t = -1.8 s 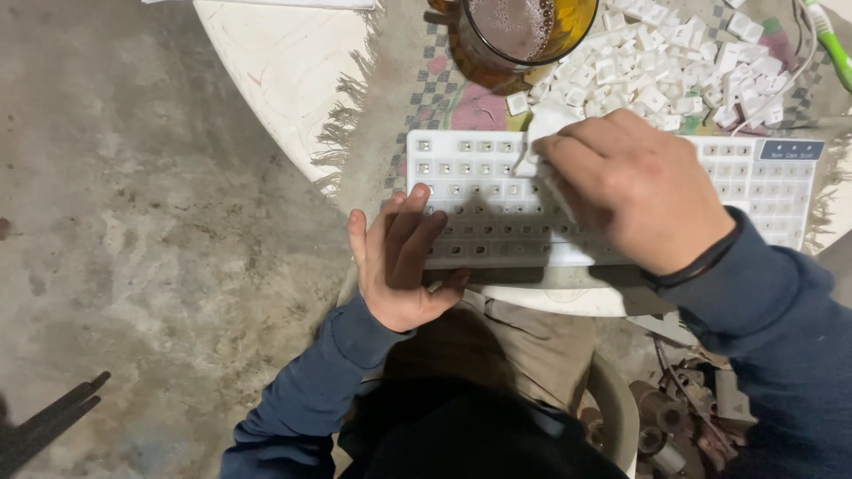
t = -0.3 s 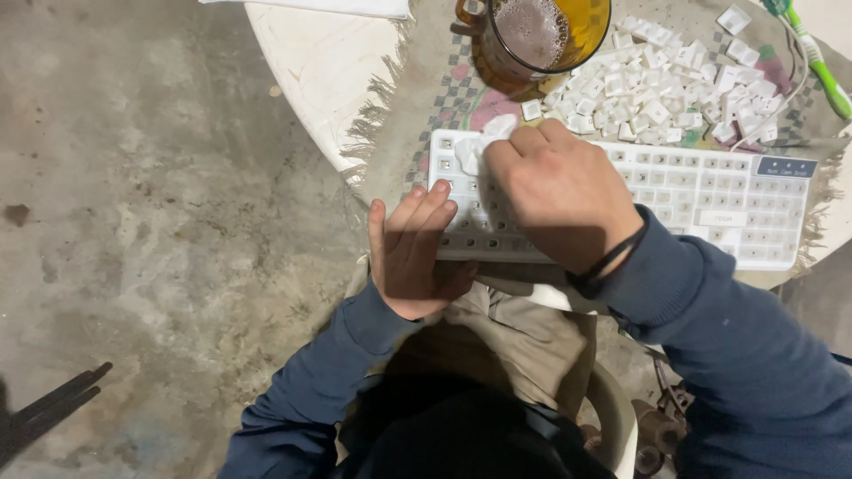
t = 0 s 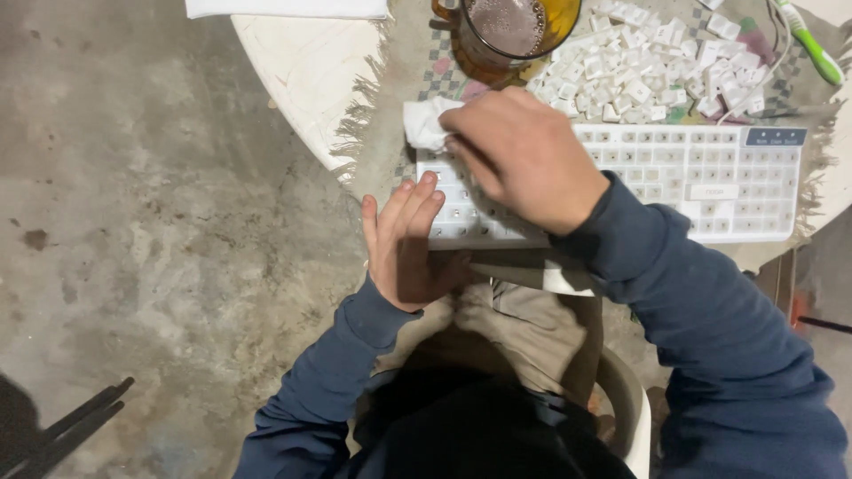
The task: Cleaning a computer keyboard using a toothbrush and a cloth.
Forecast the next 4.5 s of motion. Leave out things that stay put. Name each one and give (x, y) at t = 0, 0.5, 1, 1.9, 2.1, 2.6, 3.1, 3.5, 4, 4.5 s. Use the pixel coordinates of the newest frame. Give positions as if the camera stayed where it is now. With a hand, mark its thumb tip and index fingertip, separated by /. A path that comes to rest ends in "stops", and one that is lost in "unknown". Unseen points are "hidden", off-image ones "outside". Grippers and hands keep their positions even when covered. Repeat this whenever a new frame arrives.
crumpled white cloth: (429, 122) (591, 353) (538, 367) (613, 319) (627, 244) (618, 228) (596, 237) (529, 231) (453, 233) (460, 234)
left hand: (466, 253)/(436, 197) (492, 320)/(474, 277) (526, 390)/(548, 355) (493, 340)/(500, 307) (492, 341)/(499, 316) (491, 345)/(500, 320) stops
right hand: (463, 155)/(455, 128) (604, 358)/(604, 335) (545, 373)/(557, 355) (614, 342)/(620, 314) (643, 261)/(643, 240) (632, 250)/(622, 220) (617, 249)/(606, 219) (545, 237)/(547, 214) (473, 233)/(463, 209) (474, 221)/(462, 208)

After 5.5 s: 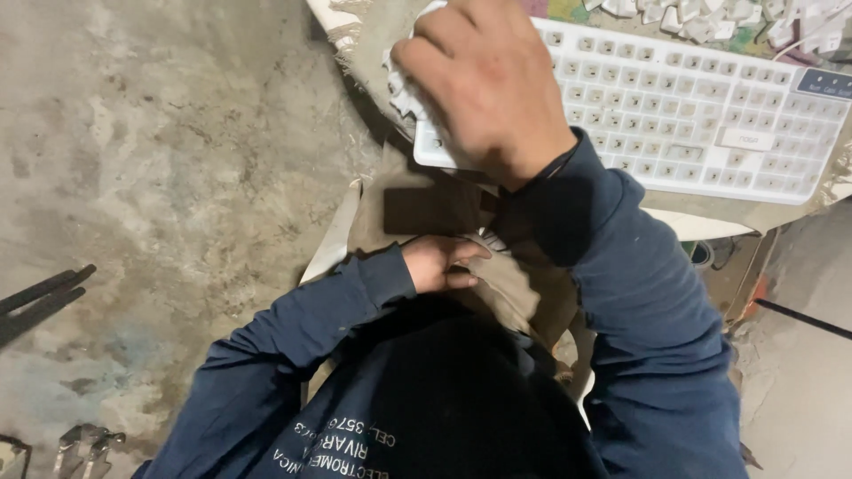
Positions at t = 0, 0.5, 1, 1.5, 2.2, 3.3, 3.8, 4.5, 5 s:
crumpled white cloth: (405, 88) (407, 70) (442, 117) (458, 90) (535, 80) (487, 93) (646, 86) (506, 114) (503, 108)
right hand: (423, 79)/(414, 63) (436, 67)/(428, 51) (471, 118)/(453, 95) (469, 106)/(458, 77) (533, 98)/(522, 73) (485, 116)/(484, 82) (628, 95)/(633, 75) (507, 135)/(501, 105) (504, 131)/(500, 100)

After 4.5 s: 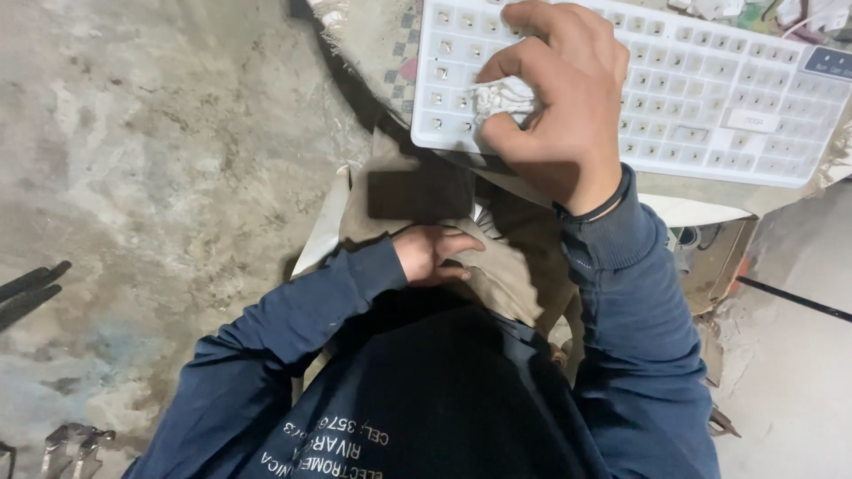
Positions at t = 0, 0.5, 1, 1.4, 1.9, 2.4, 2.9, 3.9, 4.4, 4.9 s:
crumpled white cloth: (503, 100) (501, 93) (505, 88) (507, 91) (577, 76) (536, 108) (534, 90) (560, 112) (557, 91) (502, 190)
left hand: (466, 278)/(481, 248) (465, 279)/(481, 248) (466, 280)/(480, 249) (465, 279)/(480, 249) (465, 280)/(480, 249) (465, 280)/(480, 250) (465, 279)/(480, 249) (466, 278)/(481, 248) (467, 279)/(481, 249) (473, 295)/(499, 247)
right hand: (505, 122)/(498, 89) (501, 119)/(498, 85) (503, 115)/(496, 83) (507, 118)/(502, 82) (558, 90)/(561, 62) (542, 126)/(537, 85) (531, 116)/(536, 83) (569, 118)/(581, 83) (546, 110)/(563, 71) (485, 289)/(482, 271)

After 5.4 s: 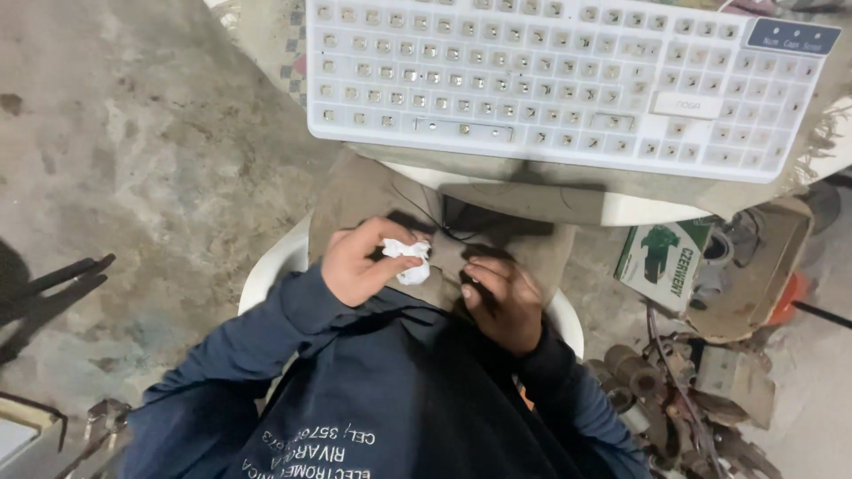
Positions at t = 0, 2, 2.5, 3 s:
crumpled white cloth: (409, 258) hidden hidden (488, 112)
right hand: (462, 286)/(470, 269) (546, 155)/(565, 130) (548, 159)/(566, 134) (551, 160)/(567, 138)

